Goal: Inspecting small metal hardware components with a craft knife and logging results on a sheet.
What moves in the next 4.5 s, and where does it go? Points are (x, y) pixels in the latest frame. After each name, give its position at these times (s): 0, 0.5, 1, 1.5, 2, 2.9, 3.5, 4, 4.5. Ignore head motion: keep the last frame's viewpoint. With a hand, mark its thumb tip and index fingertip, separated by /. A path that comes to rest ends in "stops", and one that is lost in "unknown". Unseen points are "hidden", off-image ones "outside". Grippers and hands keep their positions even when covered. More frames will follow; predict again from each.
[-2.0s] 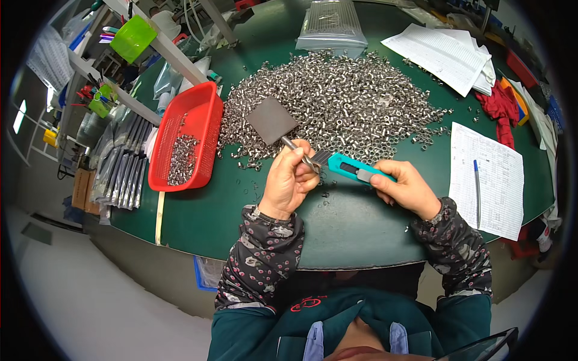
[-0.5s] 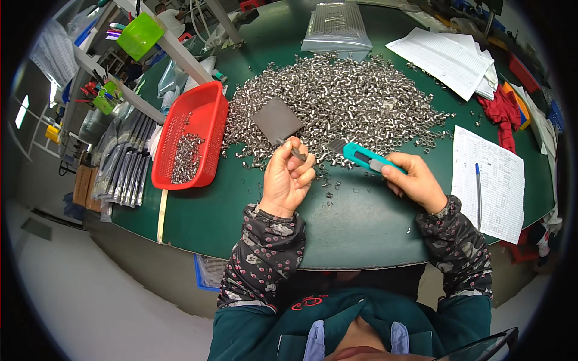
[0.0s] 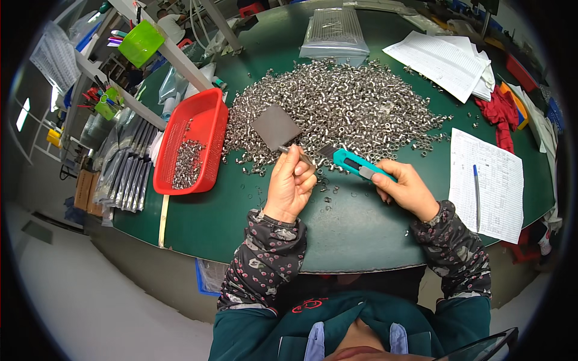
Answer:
teal craft knife: (358, 165) (349, 168) (348, 166) (346, 165) (346, 168) (345, 174) (342, 181) (340, 184) (339, 186)
short metal rod: (298, 156) (300, 157) (305, 155) (307, 156) (306, 157) (298, 161) stops
left hand: (289, 146)/(299, 152) (292, 148)/(301, 154) (294, 149)/(303, 154) (289, 149)/(303, 161) (286, 148)/(304, 162) (288, 144)/(298, 159) (292, 144)/(296, 163) (294, 145)/(297, 165) unknown

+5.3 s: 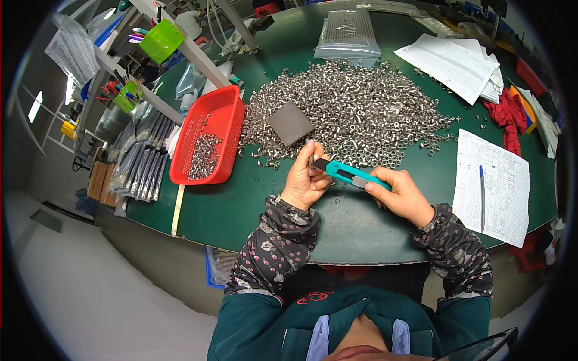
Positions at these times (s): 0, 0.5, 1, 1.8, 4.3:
teal craft knife: (351, 175) (369, 158) (368, 163) (365, 164) (361, 166)
left hand: (310, 140)/(312, 161) (300, 139)/(304, 156) (297, 138)/(302, 155) (298, 139)/(303, 155) (299, 142)/(304, 150)
right hand: (366, 187)/(370, 192) (378, 176)/(382, 186) (378, 177)/(383, 185) (375, 179)/(380, 180) (373, 177)/(379, 183)

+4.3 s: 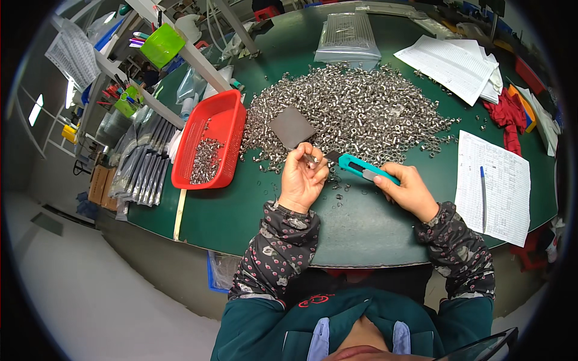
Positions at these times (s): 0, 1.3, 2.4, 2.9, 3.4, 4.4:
teal craft knife: (363, 169) (364, 169) (358, 175) (370, 169) (366, 173) (372, 158)
left hand: (301, 146)/(306, 154) (301, 150)/(308, 148) (297, 147)/(313, 153) (302, 151)/(308, 152) (313, 153)/(316, 153) (305, 146)/(314, 148)
right hand: (375, 180)/(381, 186) (376, 182)/(381, 186) (371, 188)/(374, 188) (382, 179)/(388, 186) (377, 179)/(385, 191) (385, 168)/(390, 183)

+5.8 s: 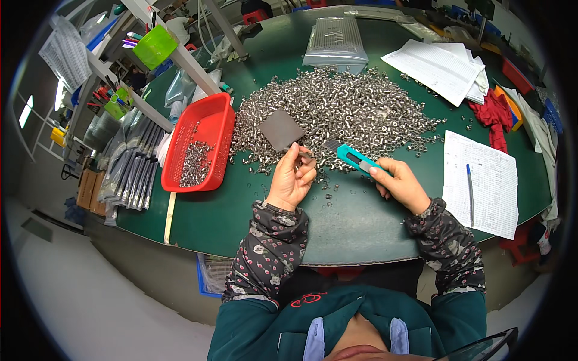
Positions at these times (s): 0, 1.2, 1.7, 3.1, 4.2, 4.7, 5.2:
teal craft knife: hidden (356, 159) (373, 131) (365, 137) stops
short metal rod: (303, 154) (346, 186) (357, 172) hidden hidden hidden hidden
left hand: (290, 144)/(304, 152) (346, 160)/(354, 186) (358, 178)/(353, 171) (352, 180)/(350, 177) (357, 183)/(359, 176) stops

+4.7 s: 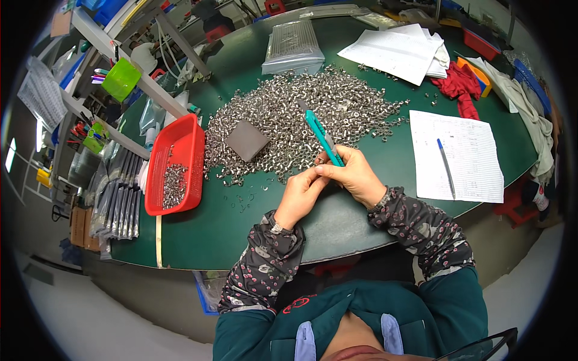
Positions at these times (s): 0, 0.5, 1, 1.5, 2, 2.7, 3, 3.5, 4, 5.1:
teal craft knife: (322, 136) (324, 136) (325, 135) (324, 136) (319, 141) (317, 151) (315, 151) (313, 157) (312, 158) (410, 114)
short metal rod: hidden hidden hidden (330, 190) (305, 172) (282, 161) (281, 160) (282, 159) (284, 161) (409, 159)
left hand: (325, 178)/(326, 172) (325, 177)/(326, 172) (325, 178)/(325, 173) (327, 181)/(327, 177) (307, 169)/(309, 171) (286, 162)/(281, 158) (286, 163)/(280, 162) (286, 163)/(275, 169) (290, 165)/(280, 171) (297, 164)/(298, 158)
right hand: (317, 170)/(319, 163) (318, 171)/(321, 165) (317, 169)/(325, 163) (316, 170)/(328, 166) (328, 158)/(331, 162) (328, 166)/(331, 166) (328, 168)/(330, 167) (324, 174)/(329, 173) (323, 174)/(330, 174) (406, 139)/(416, 146)

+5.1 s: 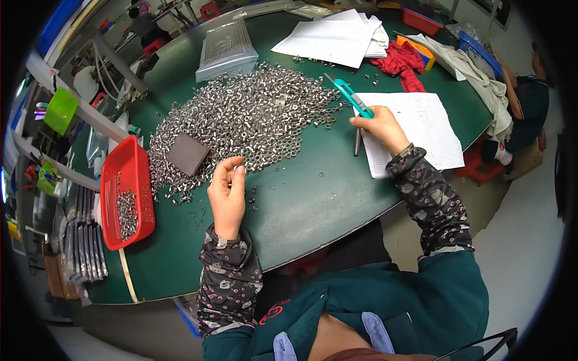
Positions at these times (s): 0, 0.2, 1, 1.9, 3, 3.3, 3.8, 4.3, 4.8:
teal craft knife: (352, 97) (353, 98) (291, 95) (266, 154) (265, 158) stops
left hand: (241, 169)/(241, 162) (220, 167)/(223, 156) (263, 172)/(255, 169) (213, 161)/(221, 155) (217, 160)/(223, 156) (218, 161)/(223, 157) (223, 162)/(225, 158) stops
right hand: (351, 122)/(363, 129) (354, 119)/(364, 123) (293, 116)/(294, 118) (282, 159)/(284, 150) (280, 163)/(286, 155) (280, 165)/(286, 156) (281, 166)/(286, 163) (281, 165)/(285, 155) (284, 163)/(283, 146)

